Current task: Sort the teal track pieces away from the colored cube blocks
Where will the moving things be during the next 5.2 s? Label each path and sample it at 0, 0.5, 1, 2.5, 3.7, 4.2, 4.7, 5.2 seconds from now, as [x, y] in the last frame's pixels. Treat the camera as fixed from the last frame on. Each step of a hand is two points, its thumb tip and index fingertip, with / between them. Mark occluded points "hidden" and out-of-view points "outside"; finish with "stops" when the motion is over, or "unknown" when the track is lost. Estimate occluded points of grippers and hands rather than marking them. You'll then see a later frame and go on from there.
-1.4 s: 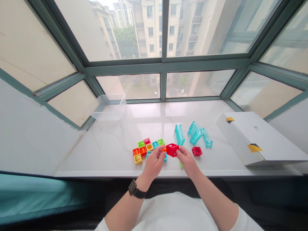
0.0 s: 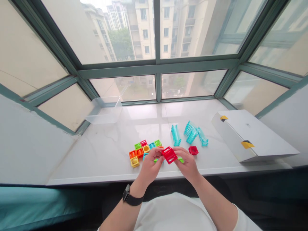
red cube block: [169, 155] [173, 155] [191, 150] [196, 148] stops
left hand: [165, 156]/[164, 151] [169, 155]/[170, 152] [165, 153]/[166, 151] [156, 154]/[156, 154] stops
right hand: [172, 157]/[170, 154] [177, 158]/[176, 150] [191, 155]/[192, 144] [198, 151]/[196, 142] [198, 151]/[196, 142] [198, 152]/[197, 142] stops

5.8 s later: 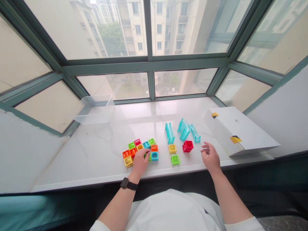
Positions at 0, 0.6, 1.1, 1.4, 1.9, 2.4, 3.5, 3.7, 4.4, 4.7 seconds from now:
yellow cube block: hidden [140, 166] [140, 166] [140, 167] [145, 166] [168, 149] [162, 162] [165, 159] [172, 153] [166, 146]
left hand: [149, 152]/[151, 152] [131, 152]/[132, 149] [145, 151]/[140, 142] [146, 151]/[141, 142] [147, 152]/[141, 142] [152, 150]/[151, 143] [168, 162]/[169, 159] [166, 159]/[167, 157] [168, 158]/[168, 149] [167, 153]/[164, 146]
right hand: [204, 151]/[203, 143] [168, 153]/[163, 152] [146, 171]/[142, 167] [145, 172]/[143, 168] [150, 164]/[149, 166] [172, 151]/[171, 150] [166, 165]/[164, 156] [170, 162]/[169, 153] [176, 156]/[175, 146] [180, 154]/[177, 150]

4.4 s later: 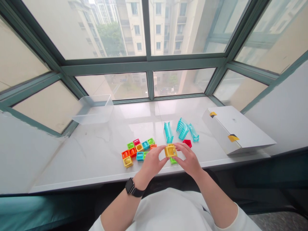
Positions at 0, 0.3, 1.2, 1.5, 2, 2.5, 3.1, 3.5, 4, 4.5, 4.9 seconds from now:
yellow cube block: [170, 151] [165, 145] [173, 145] stops
left hand: [167, 157]/[167, 148] [166, 152]/[163, 145] [169, 152]/[170, 141] [168, 151]/[169, 140] [169, 151]/[170, 142] [170, 151]/[171, 145] [160, 149]/[161, 143] [129, 154]/[130, 150] [152, 147]/[147, 140] stops
right hand: [175, 155]/[173, 145] [178, 153]/[176, 149] [178, 150]/[175, 149] [177, 149]/[174, 149] [177, 150]/[174, 149] [177, 150]/[174, 149] [178, 150]/[175, 150] [184, 150]/[181, 147] [156, 163]/[153, 157] [157, 163]/[154, 159] [159, 161]/[156, 161]

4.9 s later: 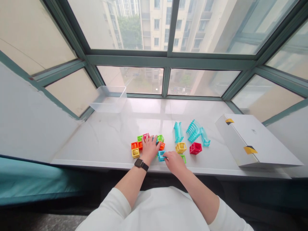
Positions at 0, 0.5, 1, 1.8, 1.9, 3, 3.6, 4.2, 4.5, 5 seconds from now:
blue cube block: [162, 156] [173, 148] [171, 151] [168, 154] [170, 154] [175, 148] [194, 151] [211, 152] [206, 151] [207, 150]
left hand: [160, 143]/[157, 136] [158, 145]/[159, 138] [169, 152]/[172, 151] [166, 153]/[167, 157] [167, 154]/[169, 157] [173, 153]/[171, 145] [187, 158]/[188, 143] [168, 151]/[169, 146] [162, 150]/[161, 145] [160, 151]/[161, 147]
right hand: [165, 158]/[162, 158] [176, 153]/[174, 151] [174, 155]/[170, 155] [171, 158]/[168, 149] [172, 158]/[169, 149] [178, 153]/[178, 152] [192, 156]/[197, 144] [208, 154]/[213, 147] [204, 152]/[206, 146] [204, 152]/[209, 144]

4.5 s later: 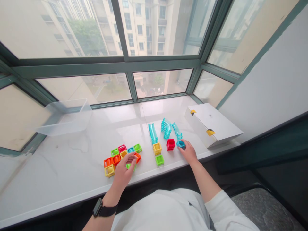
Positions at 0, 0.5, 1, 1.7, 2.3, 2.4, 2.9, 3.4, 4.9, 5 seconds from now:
left hand: [136, 159]/[136, 154] [135, 161]/[136, 156] [129, 162]/[129, 157] [125, 162]/[126, 159] [116, 160]/[121, 163] [119, 160]/[122, 157] [129, 157]/[129, 150] [129, 158]/[132, 154] [138, 159]/[136, 151] [139, 160]/[136, 151]
right hand: [179, 146]/[180, 140] [180, 146]/[182, 138] [175, 146]/[170, 138] [176, 145]/[169, 139] [167, 149]/[163, 145] [159, 153]/[154, 151] [141, 165]/[137, 159] [140, 163]/[140, 161] [148, 161]/[144, 157] [148, 162]/[142, 157]

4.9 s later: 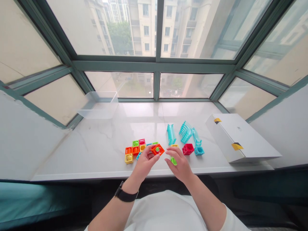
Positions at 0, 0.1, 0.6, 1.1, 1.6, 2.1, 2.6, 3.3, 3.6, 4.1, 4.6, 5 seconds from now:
orange cube block: [158, 150] [158, 150] [157, 150] [163, 154] [159, 149] [167, 152] [200, 153] [189, 161] stops
left hand: [160, 154]/[157, 146] [160, 155]/[157, 146] [157, 156]/[156, 146] [160, 161]/[161, 154] [157, 153]/[153, 147] [165, 155]/[162, 150] [151, 149]/[149, 142] stops
right hand: [168, 159]/[165, 154] [168, 159]/[164, 153] [163, 161]/[158, 152] [164, 162]/[157, 152] [165, 161]/[168, 145] [167, 158]/[168, 143] [196, 158]/[203, 148] [189, 165]/[191, 156] [188, 165]/[191, 156] [189, 165]/[191, 155] [188, 165]/[191, 155] [195, 166]/[198, 156]

